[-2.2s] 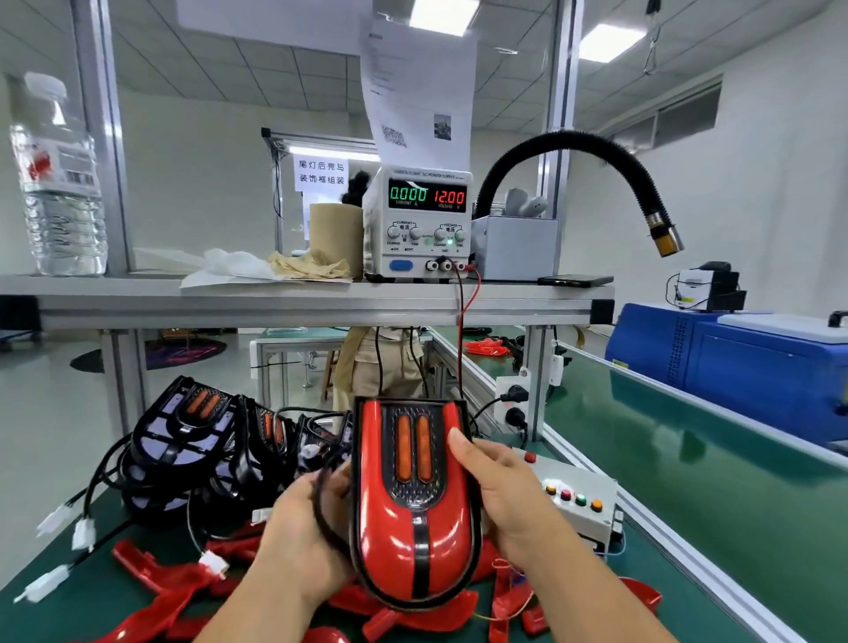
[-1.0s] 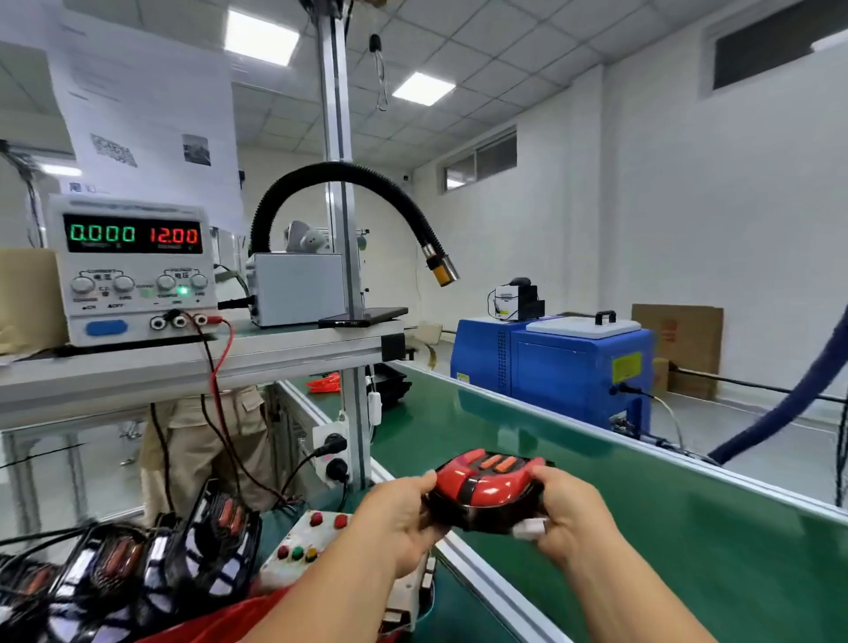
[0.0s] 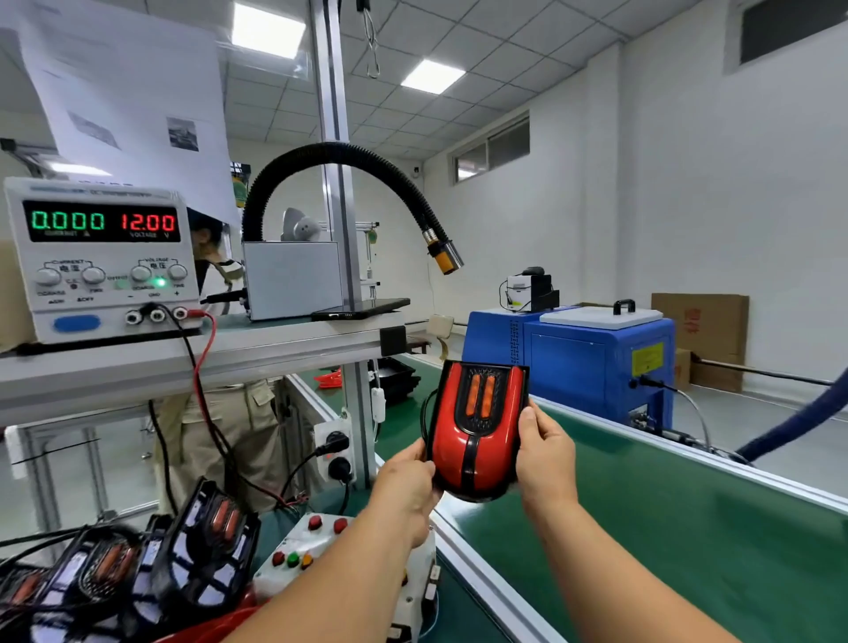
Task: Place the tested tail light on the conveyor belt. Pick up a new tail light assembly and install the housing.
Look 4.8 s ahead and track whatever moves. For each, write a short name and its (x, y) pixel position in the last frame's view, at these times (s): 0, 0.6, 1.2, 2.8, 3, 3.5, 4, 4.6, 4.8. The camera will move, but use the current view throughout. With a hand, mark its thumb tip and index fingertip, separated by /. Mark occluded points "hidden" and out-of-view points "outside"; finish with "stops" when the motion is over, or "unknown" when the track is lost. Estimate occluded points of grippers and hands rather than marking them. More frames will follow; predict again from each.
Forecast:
red and black tail light: (477, 430) (677, 539) outside hidden hidden hidden hidden hidden hidden
black tail light assembly with cable: (209, 550) (209, 550) (209, 550) (209, 550) (209, 550) (209, 550) (197, 525) (97, 533) outside
left hand: (429, 478)/(434, 441) (604, 580)/(631, 536) outside outside outside outside outside outside outside
right hand: (526, 409)/(512, 395) (762, 524)/(711, 531) outside outside outside outside/(150, 633) (160, 576)/(201, 565) (34, 625)/(59, 610) outside

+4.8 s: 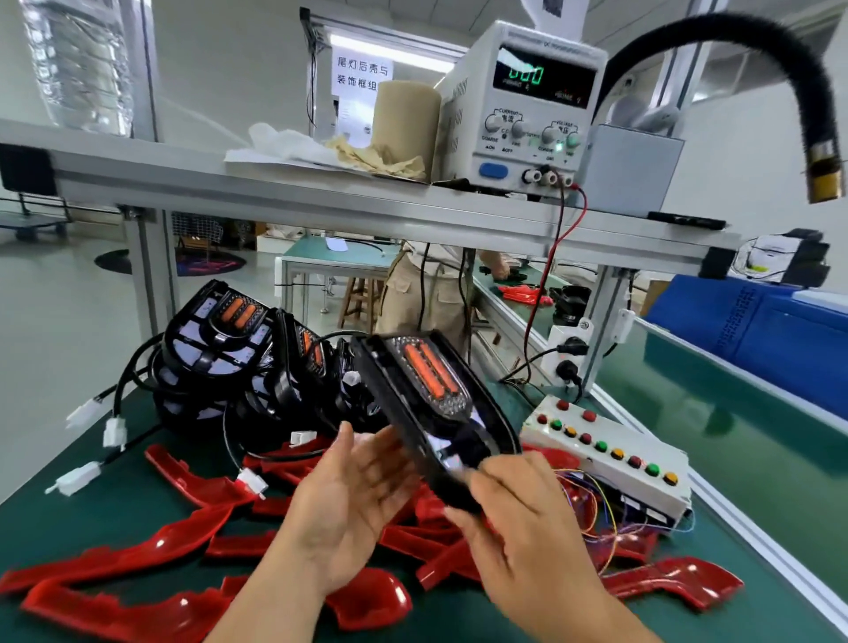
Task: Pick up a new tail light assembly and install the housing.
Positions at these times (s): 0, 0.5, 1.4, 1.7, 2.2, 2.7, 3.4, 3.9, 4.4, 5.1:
black tail light assembly with cable: (435, 411) (409, 540) (395, 477) (407, 482) (418, 494) (420, 508) (429, 522) stops
curved red lens cover: outside outside outside (664, 559) (452, 438) (454, 458) (450, 468) (442, 463) stops
left hand: (350, 420)/(406, 432) (334, 448)/(378, 492) (350, 455)/(385, 463) (367, 464)/(386, 447) (383, 473)/(389, 444) (388, 485)/(391, 452) (404, 504)/(405, 457) (374, 449)/(410, 468) (371, 450)/(430, 481) (364, 448)/(433, 488)
right hand: (453, 496)/(454, 462) (508, 606)/(476, 602) outside (742, 592)/(714, 600) (516, 435)/(509, 472) (516, 456)/(509, 471) (515, 461)/(506, 481) (498, 469)/(505, 464) (509, 474)/(512, 467) (513, 466)/(490, 456)

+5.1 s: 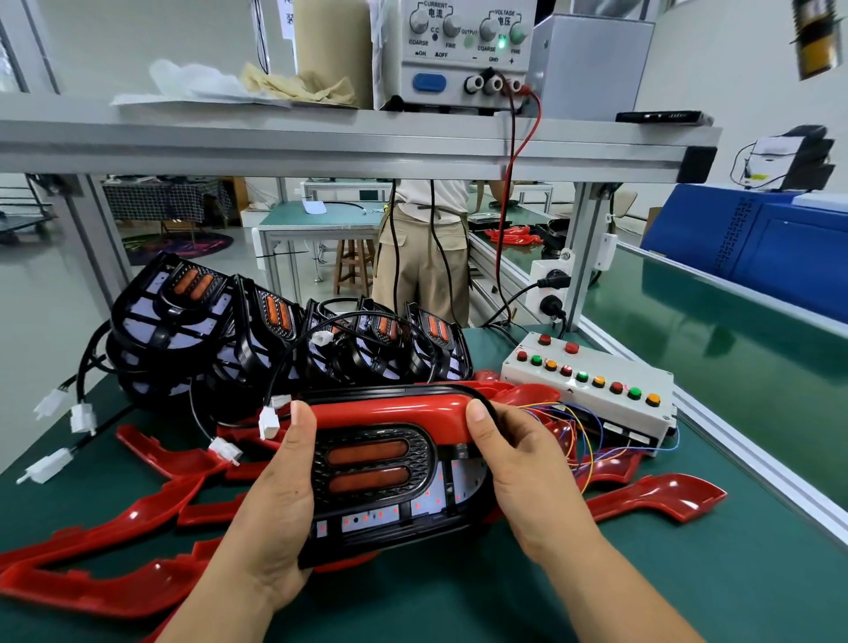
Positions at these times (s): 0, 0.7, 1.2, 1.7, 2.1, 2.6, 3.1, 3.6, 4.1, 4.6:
black tail light assembly with cable: (394, 471) (396, 472) (397, 475) (396, 475) (397, 473) (404, 474) (395, 476) (401, 475) (396, 462) (412, 430)
curved red lens cover: (408, 411) (413, 412) (410, 415) (408, 415) (410, 415) (414, 420) (407, 424) (408, 421) (409, 405) (428, 385)
left hand: (304, 403)/(394, 436) (308, 399)/(382, 426) (311, 403)/(372, 422) (312, 404)/(376, 426) (314, 406)/(374, 419) (342, 422)/(366, 405) (336, 415)/(357, 406) (323, 409)/(366, 411) (315, 393)/(367, 409) (264, 547)/(276, 529)
right hand: (471, 405)/(456, 398) (473, 406)/(451, 401) (472, 407)/(447, 405) (470, 408)/(447, 405) (472, 405)/(447, 402) (457, 420)/(455, 399) (452, 429)/(447, 407) (454, 421)/(450, 402) (465, 413)/(449, 401) (478, 402)/(462, 400)

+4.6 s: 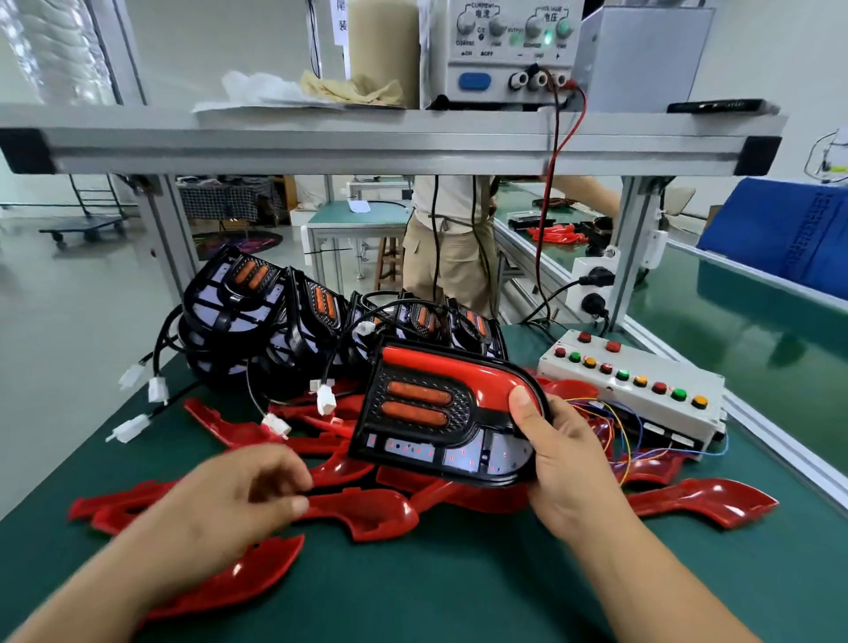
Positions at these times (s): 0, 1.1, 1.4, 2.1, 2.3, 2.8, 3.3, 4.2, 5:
black tail light assembly with cable: (448, 414) (467, 404) (461, 414) (450, 419) (453, 415) (448, 399) (451, 400) (464, 386) (444, 398)
curved red lens cover: (464, 371) (479, 365) (471, 377) (460, 378) (464, 374) (449, 362) (450, 363) (469, 341) (447, 350)
curved red lens cover: (355, 510) (467, 418) (494, 432) (496, 455) (499, 449) (491, 413) (500, 412) (468, 427) (453, 444)
left hand: (310, 509)/(321, 492) (451, 453)/(470, 348) (467, 451)/(482, 411) (469, 469)/(472, 431) (469, 461)/(473, 421) (471, 444)/(469, 399) (474, 452)/(467, 409) (397, 426)/(393, 369) (408, 445)/(406, 384)
right hand: (512, 390)/(497, 388) (526, 384)/(504, 389) (526, 389)/(503, 393) (524, 387)/(497, 394) (529, 384)/(496, 393) (484, 424)/(500, 355) (469, 424)/(512, 355) (499, 404)/(511, 351) (483, 411)/(488, 364)

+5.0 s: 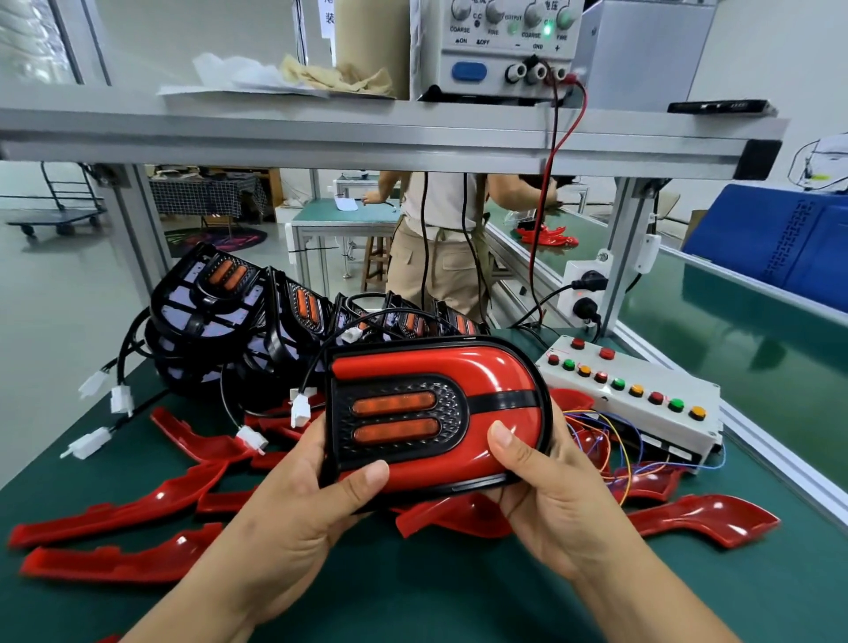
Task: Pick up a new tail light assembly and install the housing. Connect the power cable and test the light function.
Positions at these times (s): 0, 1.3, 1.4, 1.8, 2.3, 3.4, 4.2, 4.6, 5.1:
black tail light assembly with cable: (435, 418) (403, 502) (413, 545) (427, 585) (437, 599) stops
curved red lens cover: (437, 362) (398, 425) (407, 466) (428, 522) (442, 537) stops
curved red lens cover: (444, 467) (423, 571) (430, 618) outside outside stops
white test connector with colored wires: hidden hidden hidden hidden (489, 420) (492, 361) (493, 393) (486, 402) (469, 429)
left hand: (395, 473)/(393, 401) (333, 411)/(347, 419) (287, 400)/(291, 394) (265, 427)/(242, 400) (248, 317)/(243, 293) (455, 339)/(447, 368) (468, 406)/(485, 379) (478, 416)/(495, 396) (466, 444)/(486, 406)
right hand: (477, 432)/(482, 377) (467, 487)/(455, 457) (466, 537)/(456, 491) (482, 570)/(491, 575) (511, 403)/(507, 421) (507, 366)/(505, 382) (513, 397)/(509, 407) (506, 403)/(514, 418) (484, 432)/(491, 438)

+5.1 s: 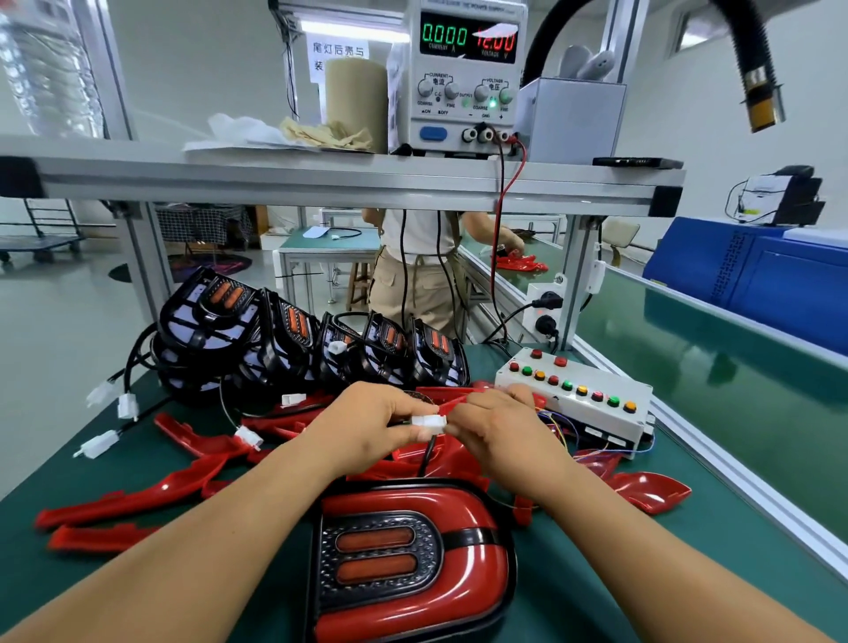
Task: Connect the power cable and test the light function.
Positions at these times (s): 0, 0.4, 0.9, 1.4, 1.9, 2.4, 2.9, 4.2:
black tail light assembly with cable: (408, 557) (411, 560) (380, 507) (385, 475) stops
curved red lens cover: (413, 500) (412, 501) (392, 458) (392, 430) stops
curved red lens cover: (431, 603) (419, 615) (385, 559) (388, 508) stops
white test connector with colored wires: (439, 423) (437, 436) (454, 408) (471, 421) stops
left hand: (433, 428)/(450, 398) (342, 456)/(347, 494) (318, 427)/(350, 442) (320, 407)/(344, 424) (306, 402)/(320, 411) (315, 408)/(347, 428) stops
right hand: (449, 421)/(456, 428) (444, 433)/(449, 438) (463, 406)/(460, 411) (477, 375)/(499, 392) (461, 380)/(502, 382) (462, 384)/(497, 388) (464, 385)/(494, 399) (514, 387)/(554, 382)

